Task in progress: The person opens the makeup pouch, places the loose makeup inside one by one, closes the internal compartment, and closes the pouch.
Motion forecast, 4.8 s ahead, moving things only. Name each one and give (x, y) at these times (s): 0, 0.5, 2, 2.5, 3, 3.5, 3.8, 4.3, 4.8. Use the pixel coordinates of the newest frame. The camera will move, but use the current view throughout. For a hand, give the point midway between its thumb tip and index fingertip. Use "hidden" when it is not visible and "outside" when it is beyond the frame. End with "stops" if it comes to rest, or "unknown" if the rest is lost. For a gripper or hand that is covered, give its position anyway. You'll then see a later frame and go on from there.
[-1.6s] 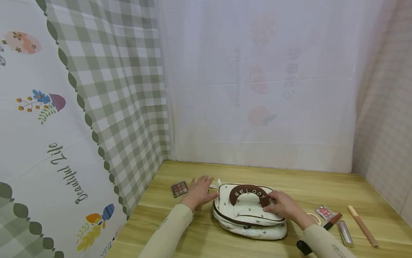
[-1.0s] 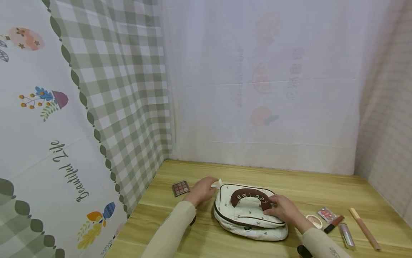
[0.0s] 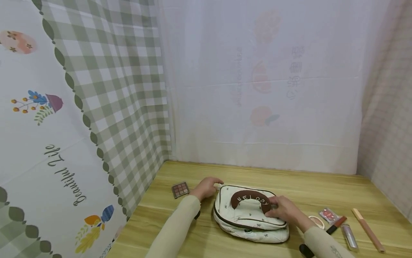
left hand: (224, 188) (226, 191) (225, 190) (224, 192) (217, 195) (214, 203) (214, 210) (221, 227) (243, 236)

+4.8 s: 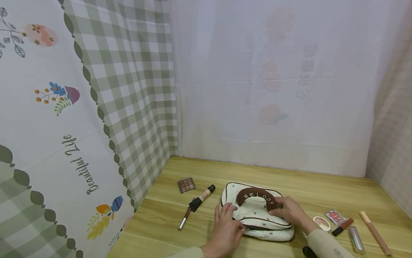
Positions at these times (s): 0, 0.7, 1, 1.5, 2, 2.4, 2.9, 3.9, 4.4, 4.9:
left hand: (248, 233) (270, 235) (271, 235) (251, 206) (242, 194) (245, 198) (245, 202) (244, 202) (243, 206) (242, 207)
right hand: (273, 211) (273, 212) (273, 211) (273, 212) (274, 208) (275, 202) (268, 237) (274, 234) (273, 236) (283, 238)

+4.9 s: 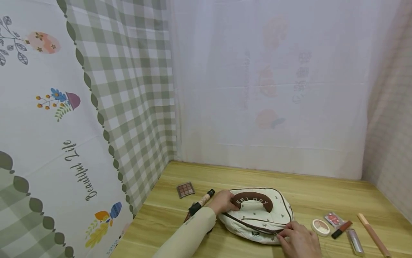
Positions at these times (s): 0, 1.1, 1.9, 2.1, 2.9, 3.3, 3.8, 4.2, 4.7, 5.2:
right hand: (284, 241) (307, 216) (295, 196) (293, 195) (291, 193) (287, 189) (284, 187) (278, 184) stops

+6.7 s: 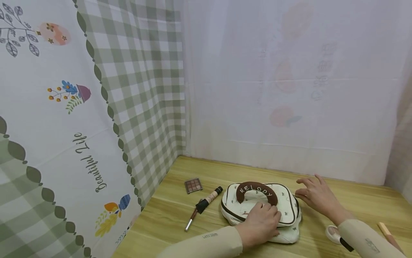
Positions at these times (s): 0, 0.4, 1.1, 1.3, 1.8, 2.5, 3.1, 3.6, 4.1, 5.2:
left hand: (282, 227) (284, 227) (282, 232) (281, 233) (282, 235) (237, 196) (229, 207) (232, 211) (233, 200) (240, 178)
right hand: (302, 198) (302, 198) (291, 192) (285, 190) (282, 186) (286, 211) (285, 230) (290, 222) (295, 212) (298, 184)

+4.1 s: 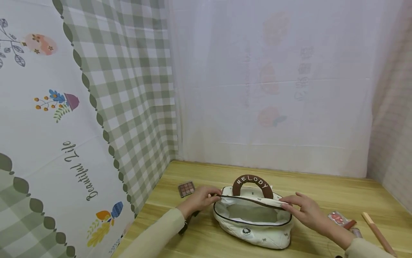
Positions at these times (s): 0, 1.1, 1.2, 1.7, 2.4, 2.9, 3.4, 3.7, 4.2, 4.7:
left hand: (226, 200) (232, 178) (233, 177) (233, 175) (233, 169) (230, 169) (235, 188) (235, 195) stops
right hand: (286, 206) (288, 180) (287, 179) (285, 179) (287, 174) (287, 177) (280, 195) (280, 199) (280, 198) (282, 195)

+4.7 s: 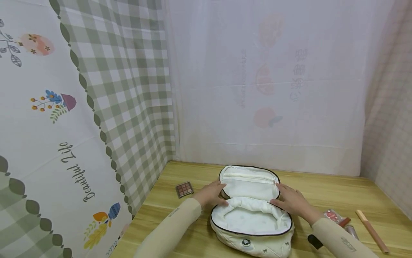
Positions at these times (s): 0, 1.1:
right hand: (279, 194) (294, 195)

